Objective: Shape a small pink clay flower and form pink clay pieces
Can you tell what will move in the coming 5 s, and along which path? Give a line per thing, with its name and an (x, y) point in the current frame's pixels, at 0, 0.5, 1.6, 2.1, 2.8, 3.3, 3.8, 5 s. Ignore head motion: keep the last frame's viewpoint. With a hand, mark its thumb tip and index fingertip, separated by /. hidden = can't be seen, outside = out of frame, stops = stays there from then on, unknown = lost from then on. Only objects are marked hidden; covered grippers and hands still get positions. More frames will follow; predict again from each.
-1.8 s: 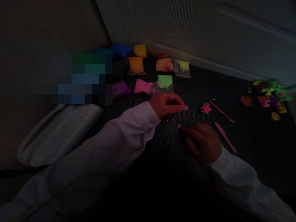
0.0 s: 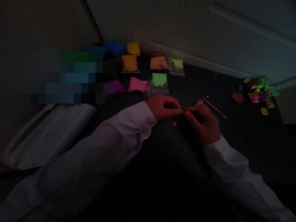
right hand: (187, 114)/(185, 111) (182, 122)/(181, 122) (181, 125)/(180, 124) (181, 125)/(180, 124) (185, 125)/(182, 122) (184, 127)/(178, 124) stops

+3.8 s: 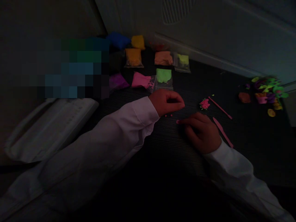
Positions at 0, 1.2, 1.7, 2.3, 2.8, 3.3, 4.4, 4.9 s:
pink clay lump: (184, 106) (183, 105) (181, 96) stops
small pink clay piece: (172, 115) (172, 115) (173, 115) (181, 111) stops
left hand: (184, 106)/(184, 107) (184, 106)/(184, 107) (180, 96)/(180, 97) stops
right hand: (188, 127)/(180, 123) (188, 126)/(181, 122) (174, 119)/(170, 114) (183, 115)/(180, 111) (188, 118)/(183, 109) (184, 123)/(180, 112) stops

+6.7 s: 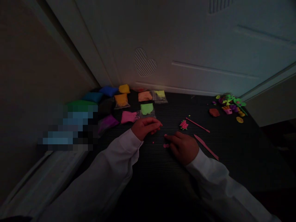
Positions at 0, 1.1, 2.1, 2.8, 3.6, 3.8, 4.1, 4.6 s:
pink clay lump: (161, 125) (162, 126) (162, 126) (161, 125) (161, 124) (160, 124) (160, 125) (181, 123)
left hand: (160, 124)/(161, 126) (161, 126)/(162, 126) (161, 126)/(162, 126) (160, 126)/(162, 125) (160, 125)/(162, 125) (159, 124)/(161, 125) (158, 123)/(159, 126) (156, 137)/(157, 134)
right hand: (171, 143)/(165, 136) (170, 143)/(165, 135) (171, 144)/(166, 136) (167, 147)/(164, 137) (167, 147)/(166, 131) (167, 147)/(165, 134) (167, 146)/(164, 135) (183, 134)/(178, 123)

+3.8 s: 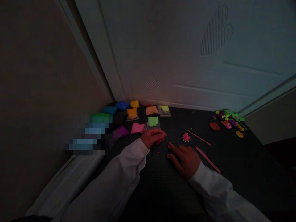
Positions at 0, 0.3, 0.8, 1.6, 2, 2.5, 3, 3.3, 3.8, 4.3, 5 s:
pink clay lump: (166, 134) (165, 135) (184, 134) (183, 136) stops
left hand: (165, 134)/(166, 135) (163, 133)/(164, 136) (162, 146)/(163, 144) (155, 158)/(159, 151) (156, 159)/(160, 151) (154, 160)/(158, 149) (154, 160)/(158, 151) (156, 161)/(159, 150) (155, 161)/(159, 150) (156, 162)/(160, 150) (157, 162)/(161, 150)
right hand: (172, 156)/(169, 143) (172, 155)/(168, 145) (186, 144)/(181, 134) (187, 143)/(182, 136) (187, 144)/(182, 136) stops

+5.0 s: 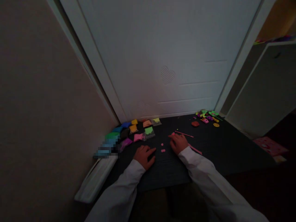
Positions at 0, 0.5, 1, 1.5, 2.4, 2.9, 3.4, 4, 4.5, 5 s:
pink clay lump: (169, 136) (170, 138) (167, 139) (163, 138) (156, 137) stops
left hand: (154, 158)/(156, 149) (154, 156)/(154, 149) (154, 156)/(154, 149) (157, 143)/(157, 142) (157, 137)/(155, 142) stops
right hand: (172, 141)/(168, 137) (171, 141)/(168, 138) (170, 144)/(166, 141) (167, 150)/(162, 144) stops

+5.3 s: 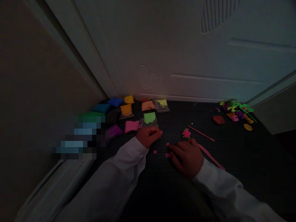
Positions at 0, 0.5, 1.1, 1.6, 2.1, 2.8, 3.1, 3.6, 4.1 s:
right hand: (172, 155)/(168, 146) (173, 155)/(167, 146) (173, 155)/(167, 146) (171, 143)/(170, 141) (171, 145)/(170, 143) (176, 145)/(171, 143) (174, 148)/(168, 144) stops

